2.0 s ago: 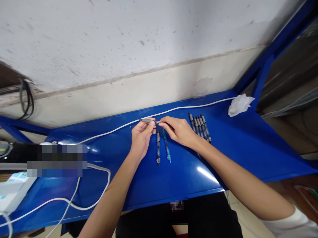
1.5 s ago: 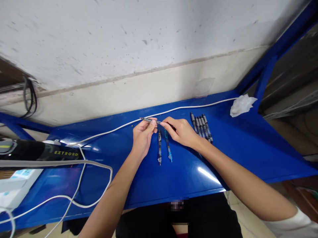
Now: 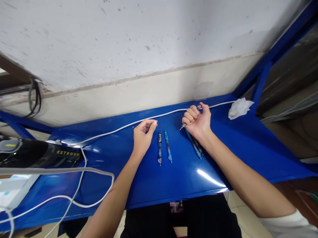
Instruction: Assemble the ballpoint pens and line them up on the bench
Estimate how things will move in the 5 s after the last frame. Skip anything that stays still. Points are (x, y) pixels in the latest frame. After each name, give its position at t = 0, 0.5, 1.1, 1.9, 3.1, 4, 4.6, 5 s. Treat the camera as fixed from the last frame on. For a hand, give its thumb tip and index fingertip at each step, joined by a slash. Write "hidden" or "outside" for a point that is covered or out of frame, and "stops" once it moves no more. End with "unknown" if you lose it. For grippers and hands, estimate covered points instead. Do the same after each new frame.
black and grey ballpoint pen: (191, 118) (195, 116) (193, 116) (216, 128) (213, 133) stops
black and grey ballpoint pen: (160, 148) (160, 148) (163, 148) (153, 134) (147, 121) (154, 123) stops
left hand: (157, 123)/(157, 123) (163, 130)/(163, 128) (161, 134)/(164, 129) (158, 133)/(159, 130) (143, 117)/(145, 115) (149, 119)/(149, 119) (153, 121)/(152, 117) (154, 120)/(151, 124)
right hand: (202, 97)/(199, 114) (208, 97)/(203, 112) (206, 99)/(202, 113) (212, 132)/(209, 122) (154, 125)/(156, 126) (158, 127)/(160, 130) (159, 126)/(158, 127) (160, 126)/(160, 125)

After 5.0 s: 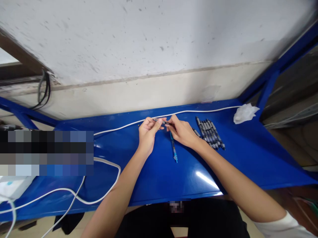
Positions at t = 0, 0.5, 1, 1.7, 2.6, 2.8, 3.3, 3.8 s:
black and grey ballpoint pen: (163, 122) (163, 123) (163, 122) (162, 122) (154, 119) (155, 119) (157, 120) (163, 121)
left hand: (162, 120)/(159, 123) (162, 119)/(159, 124) (163, 119)/(160, 122) (163, 120)/(159, 120) (148, 113)/(149, 118) (149, 113)/(150, 118) (153, 115)/(153, 118) (162, 119)/(162, 118)

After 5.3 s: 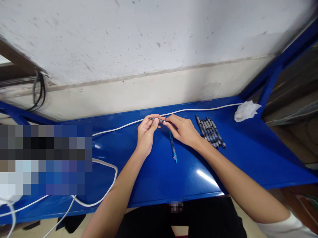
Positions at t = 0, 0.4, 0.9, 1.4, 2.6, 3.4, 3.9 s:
black and grey ballpoint pen: (160, 121) (160, 121) (161, 121) (163, 121) (177, 113) (195, 118) (188, 111)
light blue ballpoint pen: (173, 146) (173, 146) (173, 146) (173, 146) (173, 146) (169, 147) (166, 150)
left hand: (158, 119)/(159, 117) (158, 119)/(159, 117) (159, 119)/(157, 117) (158, 118)/(157, 117) (169, 125)/(170, 124) (167, 133)/(168, 130) (172, 136)/(168, 137)
right hand: (165, 124)/(165, 125) (164, 125)/(165, 125) (163, 125)/(164, 125) (164, 122)/(168, 129) (177, 108)/(178, 111) (206, 102)/(204, 114) (198, 97)/(193, 102)

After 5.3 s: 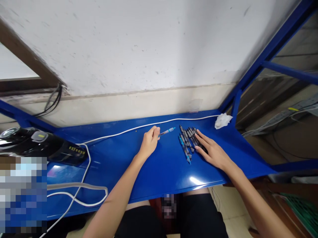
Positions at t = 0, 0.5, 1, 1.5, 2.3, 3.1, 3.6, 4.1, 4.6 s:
light blue ballpoint pen: (164, 132) (160, 124) (159, 127) (166, 127) (164, 126) (161, 125) (160, 126) (160, 127) (155, 125)
left hand: (159, 128)/(159, 136) (158, 127)/(160, 125) (160, 129)/(161, 128) (161, 131)/(165, 129) (162, 129)/(160, 127) (161, 128)/(157, 122) (159, 126)/(157, 134) (162, 128)/(161, 126) (155, 123)/(154, 126)
right hand: (197, 148)/(194, 134) (192, 138)/(190, 125) (164, 126)/(166, 131) (168, 124)/(173, 132) (171, 122)/(176, 130) (168, 127)/(164, 126) (166, 128)/(164, 129) (164, 130)/(163, 130) (166, 127)/(163, 126)

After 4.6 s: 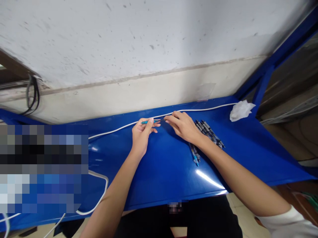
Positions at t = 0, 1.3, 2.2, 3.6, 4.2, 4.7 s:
light blue ballpoint pen: (154, 122) (161, 125) (160, 125) (162, 126) stops
left hand: (154, 119)/(153, 122) (163, 125)/(161, 122) (163, 126)/(159, 123) (163, 127)/(163, 125) (162, 127)/(164, 126) (162, 127)/(164, 123)
right hand: (168, 122)/(164, 121) (166, 126)/(165, 125) stops

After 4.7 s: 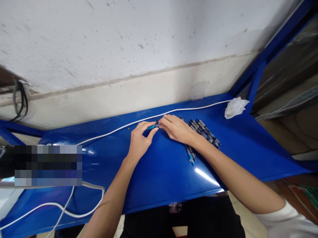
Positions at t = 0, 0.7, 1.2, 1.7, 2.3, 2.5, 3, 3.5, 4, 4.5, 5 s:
light blue ballpoint pen: (158, 126) (158, 125) (158, 124) (158, 125) (157, 125) (157, 126) (162, 120) (183, 118) (186, 118) (183, 119) (193, 115)
left hand: (157, 128)/(158, 124) (155, 127)/(158, 124) (156, 128)/(159, 124) (156, 127)/(159, 124) (156, 128)/(159, 124) (155, 128)/(160, 126) (158, 129)/(160, 125) (146, 121)/(154, 122) (142, 119)/(150, 123) (144, 119)/(151, 123) (145, 119)/(151, 124)
right hand: (161, 126)/(160, 127) (160, 127)/(160, 128) (162, 125)/(160, 127) (161, 126)/(158, 126) (160, 127)/(157, 127) (159, 128)/(158, 127) (159, 121)/(163, 121) (189, 97)/(189, 112) (195, 99)/(194, 112) (189, 97)/(191, 111) (186, 133)/(183, 123)

